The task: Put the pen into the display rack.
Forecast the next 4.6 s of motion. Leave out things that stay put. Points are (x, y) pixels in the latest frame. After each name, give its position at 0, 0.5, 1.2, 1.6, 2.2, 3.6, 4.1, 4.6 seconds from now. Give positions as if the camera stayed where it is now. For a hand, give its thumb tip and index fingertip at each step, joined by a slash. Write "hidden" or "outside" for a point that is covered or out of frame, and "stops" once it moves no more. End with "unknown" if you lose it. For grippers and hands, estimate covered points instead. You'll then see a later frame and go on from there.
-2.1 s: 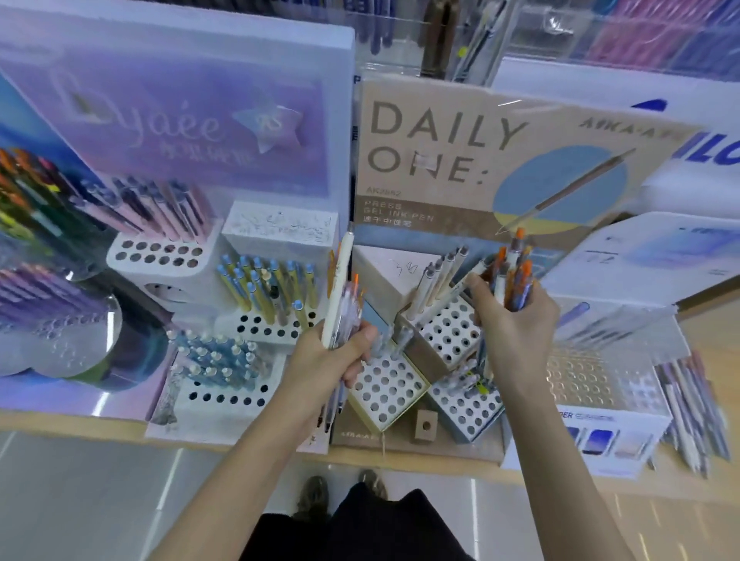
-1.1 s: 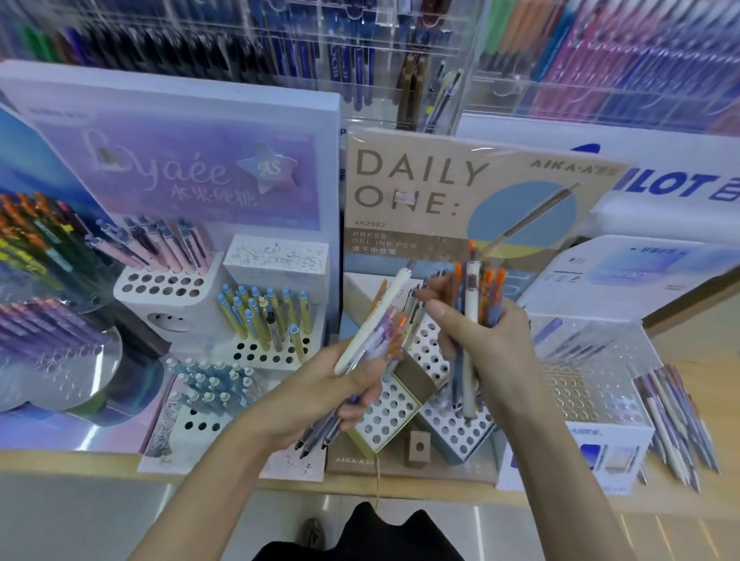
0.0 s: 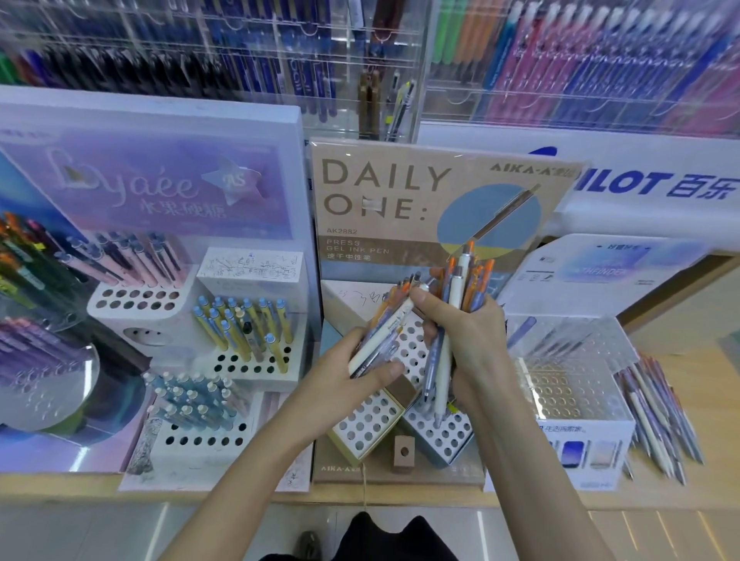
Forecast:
bunch of assorted pens: (376, 339) (348, 341) (336, 338) (325, 342) (315, 338) (333, 335) (347, 342) (359, 337)
bunch of orange-topped pens: (458, 315) (514, 301) (474, 297) (440, 309) (443, 308) (413, 330) (411, 332) (461, 334)
white gel pen: (387, 327) (453, 300) (424, 306) (397, 319) stops
white gel pen: (450, 322) (512, 306) (470, 304) (437, 315) (438, 313) (401, 331) (398, 326) (404, 324)
white gel pen: hidden hidden hidden hidden hidden (399, 362) (398, 363) (439, 362)
blue pen with orange top: hidden hidden hidden hidden hidden (391, 309) (387, 322) (393, 323)
left hand: (402, 361)/(395, 336) (375, 342)/(371, 322) (365, 333)/(358, 328) (356, 334)/(351, 327) (345, 331)/(341, 325) (381, 359)/(366, 349) (391, 373)/(379, 363) (395, 358)/(394, 354)
right hand: (413, 289)/(425, 284) (486, 263)/(497, 258) (448, 271)/(452, 275) (404, 301)/(411, 302) (408, 300)/(411, 296) (400, 298)/(384, 294) (390, 302)/(383, 294) (439, 298)/(424, 299)

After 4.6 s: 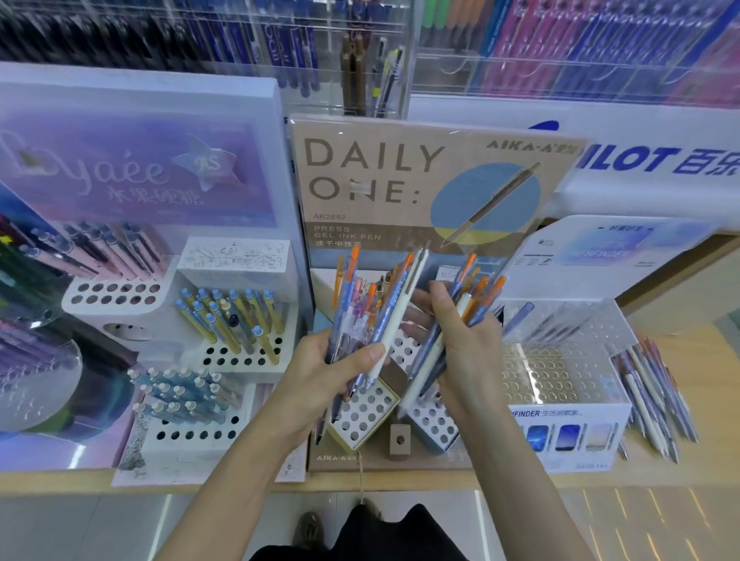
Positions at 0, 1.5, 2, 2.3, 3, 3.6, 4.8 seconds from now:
bunch of assorted pens: (349, 330) (315, 333) (347, 332) (362, 344) (343, 338) (334, 328) (316, 333)
bunch of orange-topped pens: (457, 324) (433, 298) (450, 326) (447, 325) (458, 328) (495, 312) (450, 273)
white gel pen: (397, 315) (404, 301) stops
white gel pen: (434, 353) hidden (422, 357) (418, 346) (410, 316) (446, 306) (412, 290)
blue pen with orange top: (385, 315) (341, 307) (368, 310) (380, 320) (368, 310) (354, 313) (337, 320)
left hand: (387, 352)/(386, 347) (346, 344)/(342, 352) (381, 360)/(371, 366) (405, 388)/(389, 352) (381, 370)/(373, 359) (358, 333)/(359, 339) (344, 339)/(348, 340)
right hand: (432, 287)/(417, 287) (401, 296)/(417, 303) (445, 273)/(441, 300) (445, 265)/(438, 293) (457, 273)/(434, 284) (457, 280)/(462, 295) (410, 267)/(432, 287)

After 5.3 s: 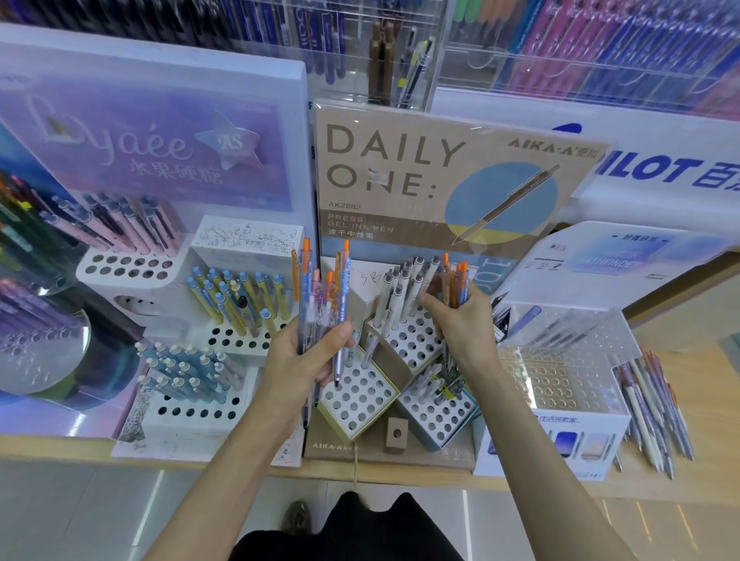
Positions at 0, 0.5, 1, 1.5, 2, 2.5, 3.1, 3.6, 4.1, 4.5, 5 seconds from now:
bunch of assorted pens: (321, 320) (327, 315) (315, 335) (216, 373) outside outside outside outside outside outside outside
bunch of orange-topped pens: (454, 298) (468, 324) (402, 314) (301, 335) (8, 411) outside outside outside outside outside outside
blue pen with orange top: (342, 309) (349, 304) (346, 322) (243, 353) outside outside outside outside outside outside outside
left hand: (346, 326)/(348, 325) (353, 324)/(356, 325) (347, 337)/(355, 337) (253, 373)/(271, 359) outside outside outside outside outside outside outside
right hand: (420, 291)/(428, 296) (458, 281)/(446, 287) (358, 294)/(360, 295) (251, 319)/(262, 324) outside outside outside outside outside outside outside

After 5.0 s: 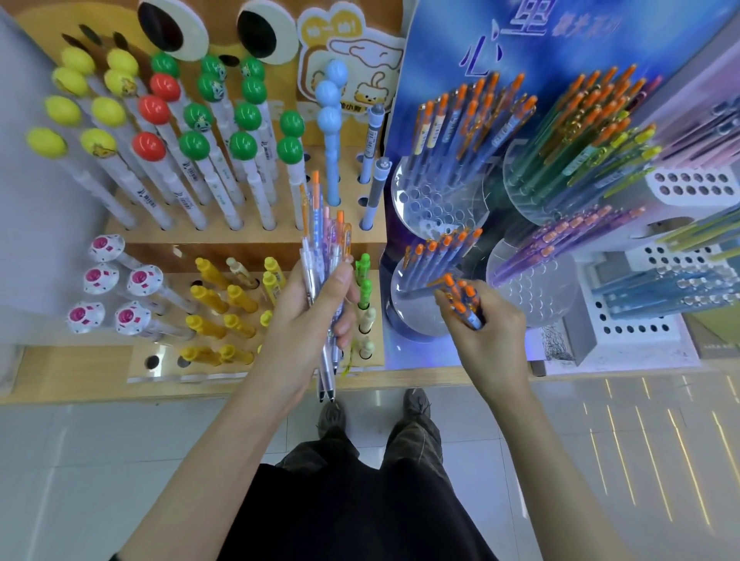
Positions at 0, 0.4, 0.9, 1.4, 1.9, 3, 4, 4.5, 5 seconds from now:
bunch of assorted pens: (325, 272) (335, 273) (334, 276) (348, 276) (338, 277) (334, 287) (397, 279) (383, 279) (367, 276)
bunch of orange-topped pens: (465, 304) (420, 292) (477, 308) (487, 294) (473, 274) (444, 286) (517, 291) (542, 268) (496, 266)
blue pen with orange top: (425, 289) (406, 283) stops
blue pen with orange top: hidden hidden (463, 304) (467, 293) (441, 274) (421, 283) (428, 281) stops
blue pen with orange top: hidden hidden hidden hidden hidden hidden (494, 287) (504, 283) (465, 269)
blue pen with orange top: hidden hidden hidden hidden hidden hidden hidden (378, 231) (362, 228)
left hand: (349, 265)/(357, 263) (363, 266)/(367, 267) (365, 278)/(366, 263) (376, 278)/(379, 274) (366, 278)/(369, 262) (362, 275)/(366, 282) (436, 313)/(430, 296) (415, 260)/(415, 262) (393, 257)/(405, 270)
right hand: (442, 297)/(442, 297) (405, 291)/(413, 287) (454, 277)/(463, 289) (466, 261)/(461, 272) (442, 261)/(448, 271) (428, 282)/(429, 288) (501, 245)/(467, 240) (491, 250)/(507, 286) (452, 250)/(453, 266)

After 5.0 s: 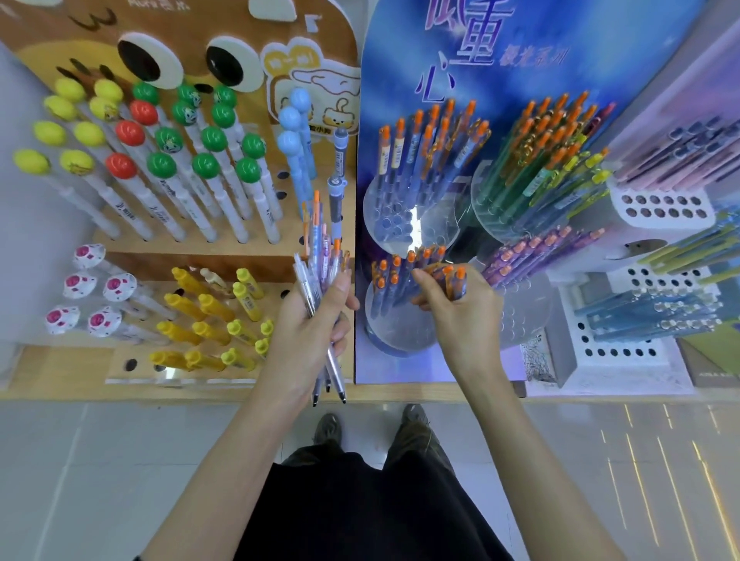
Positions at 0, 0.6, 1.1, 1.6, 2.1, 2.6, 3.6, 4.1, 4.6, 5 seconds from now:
bunch of assorted pens: (320, 289) (320, 291) (331, 292) (329, 294) (324, 294) (329, 296) (347, 300) (350, 298) (351, 286) (335, 277)
bunch of orange-topped pens: (457, 283) (424, 289) hidden hidden hidden hidden hidden hidden hidden hidden
blue pen with orange top: (422, 286) (406, 290) stops
blue pen with orange top: hidden (423, 289) (451, 315) (442, 286) (416, 282) (422, 283) hidden hidden hidden (420, 286)
blue pen with orange top: hidden hidden hidden hidden hidden hidden (362, 292) (372, 294) (393, 292) (460, 276)
blue pen with orange top: (316, 243) (321, 246) (333, 247) (329, 250) (323, 248) (329, 249) (339, 252) (346, 246) (345, 235) (330, 234)
left hand: (346, 271)/(358, 284) (347, 273)/(363, 291) (358, 282)/(370, 292) (354, 284)/(365, 292) (351, 279)/(364, 290) (356, 282)/(369, 291) (376, 288)/(378, 294) (390, 293)/(386, 272) (394, 280)/(388, 266) (368, 268)/(368, 272)
right hand: (417, 267)/(414, 282) (402, 295)/(405, 286) (457, 276)/(442, 285) (456, 281)/(458, 275) (420, 269)/(426, 265) (433, 269)/(441, 264) (414, 269)/(403, 274) (383, 266)/(385, 275) (421, 249)/(423, 242) (459, 268)/(464, 267)

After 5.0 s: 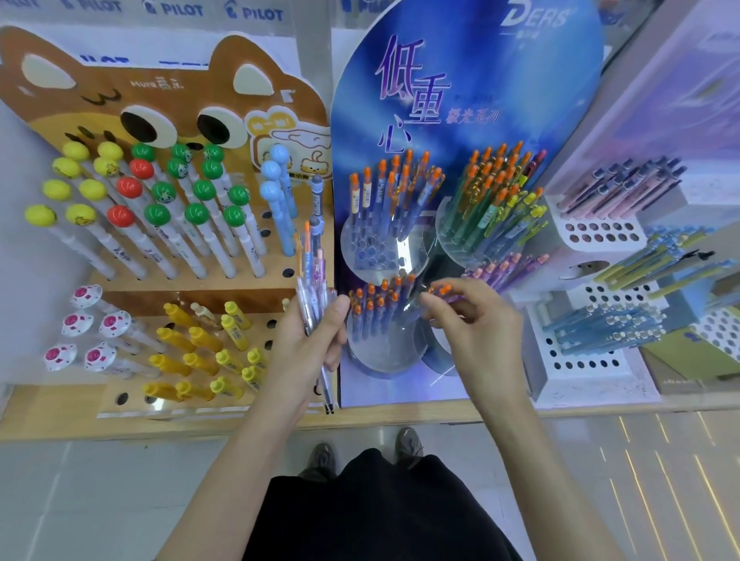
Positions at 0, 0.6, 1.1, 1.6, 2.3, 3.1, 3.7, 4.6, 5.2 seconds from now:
bunch of assorted pens: (313, 307) (307, 304) (312, 308) (309, 304) (306, 299) (334, 305) (325, 314) stops
blue pen with orange top: (424, 301) (417, 304) (410, 307) (404, 298) stops
blue pen with orange top: (308, 268) (303, 265) (308, 270) (303, 265) (298, 260) (353, 262) (450, 229) (422, 292) (421, 295)
left hand: (343, 297)/(343, 300) (332, 289)/(336, 287) (337, 294)/(339, 290) (336, 290)/(338, 293) (331, 284)/(332, 291) (360, 294)/(371, 304) (352, 291)/(362, 313) (341, 287)/(356, 290) (344, 291)/(356, 301)
right hand: (424, 294)/(428, 292) (421, 297)/(430, 297) (412, 305)/(415, 300) (407, 286)/(413, 279) (411, 285)/(407, 282) (387, 241)/(379, 242) (488, 166)/(478, 186) (434, 287)/(434, 273) (436, 293)/(443, 289)

